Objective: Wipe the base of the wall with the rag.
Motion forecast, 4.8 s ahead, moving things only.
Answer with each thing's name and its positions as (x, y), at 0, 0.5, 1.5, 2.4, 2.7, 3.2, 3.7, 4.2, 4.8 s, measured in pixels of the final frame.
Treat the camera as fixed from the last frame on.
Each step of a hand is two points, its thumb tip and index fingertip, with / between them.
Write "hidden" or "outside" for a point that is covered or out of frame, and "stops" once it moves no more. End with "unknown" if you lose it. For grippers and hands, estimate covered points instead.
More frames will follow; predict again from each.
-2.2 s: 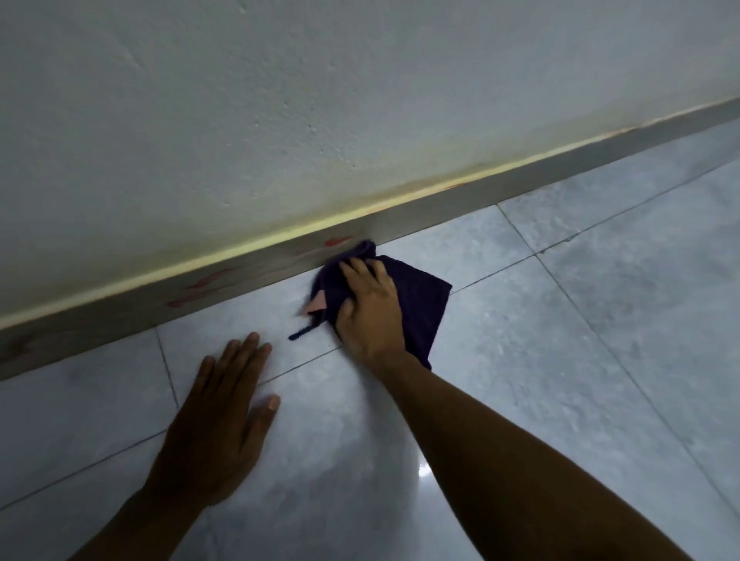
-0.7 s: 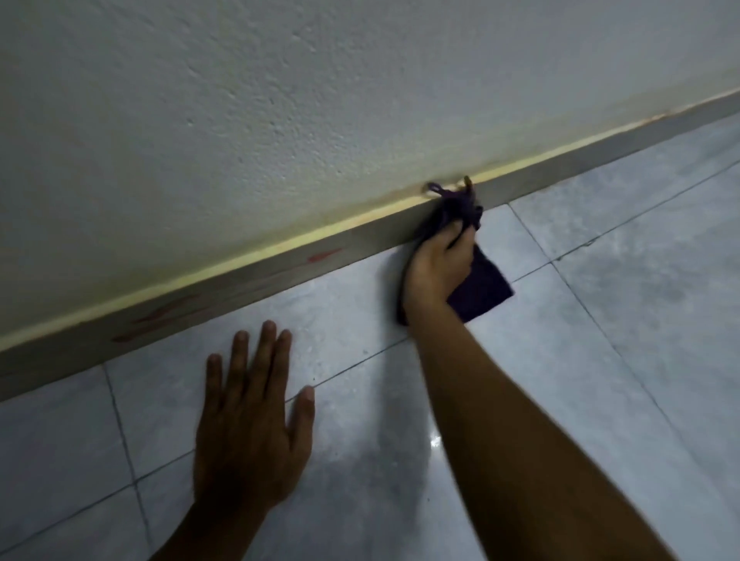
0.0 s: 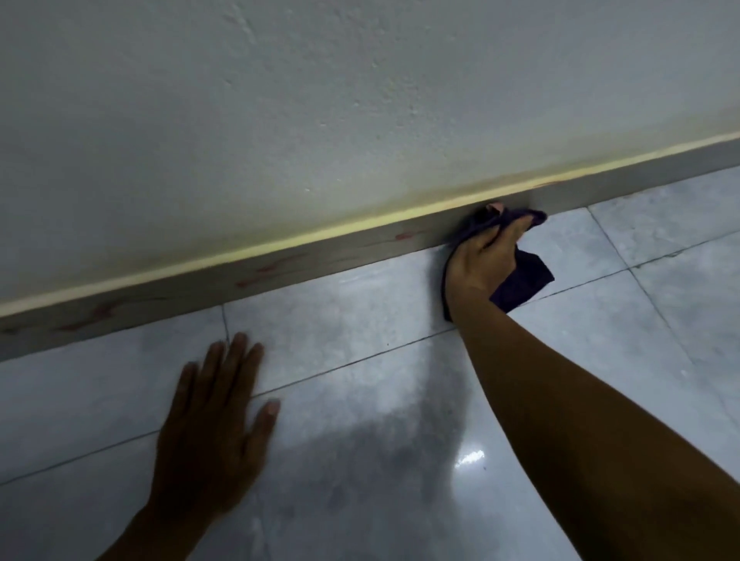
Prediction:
dark purple rag: (506, 264) (368, 308) (342, 312) (411, 304) (303, 325) (344, 320) (244, 307) (239, 322) (128, 353)
left hand: (270, 401)/(251, 346) (264, 399)/(250, 346) (176, 448)/(157, 390) (172, 449)/(152, 391) (174, 449)/(155, 391) (173, 449)/(154, 392) (173, 448)/(154, 389) (180, 450)/(158, 388) (52, 507)/(9, 457)
right hand: (499, 228)/(535, 216) (337, 289)/(363, 252) (271, 310)/(271, 278) (374, 280)/(368, 264) (238, 335)/(226, 304) (324, 293)/(321, 268) (246, 305)/(238, 262) (253, 318)/(241, 286) (79, 363)/(35, 341)

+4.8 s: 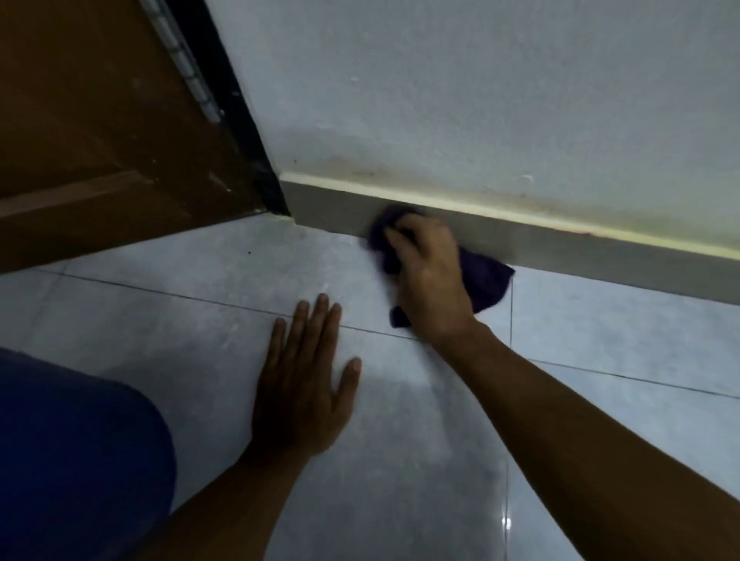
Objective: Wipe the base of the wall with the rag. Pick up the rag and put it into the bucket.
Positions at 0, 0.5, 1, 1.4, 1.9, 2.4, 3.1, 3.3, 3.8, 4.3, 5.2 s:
dark purple rag: (451, 272) (550, 309) (434, 281) (368, 260) (381, 245) (645, 341) (503, 303) (600, 331) (531, 418) hidden hidden
left hand: (352, 359)/(333, 306) (351, 358)/(330, 306) (351, 358)/(329, 306) (354, 359)/(328, 310) (353, 357)/(330, 308) (349, 362)/(329, 309) (351, 359)/(328, 303) (352, 361)/(331, 304) (496, 444)/(483, 298) unknown
right hand: (409, 262)/(395, 231) (497, 297)/(489, 263) (435, 268)/(427, 245) (326, 295)/(309, 230) (364, 284)/(331, 217) (614, 329)/(632, 304) (490, 326)/(492, 262) (568, 335)/(592, 285) (535, 378)/(483, 359) unknown

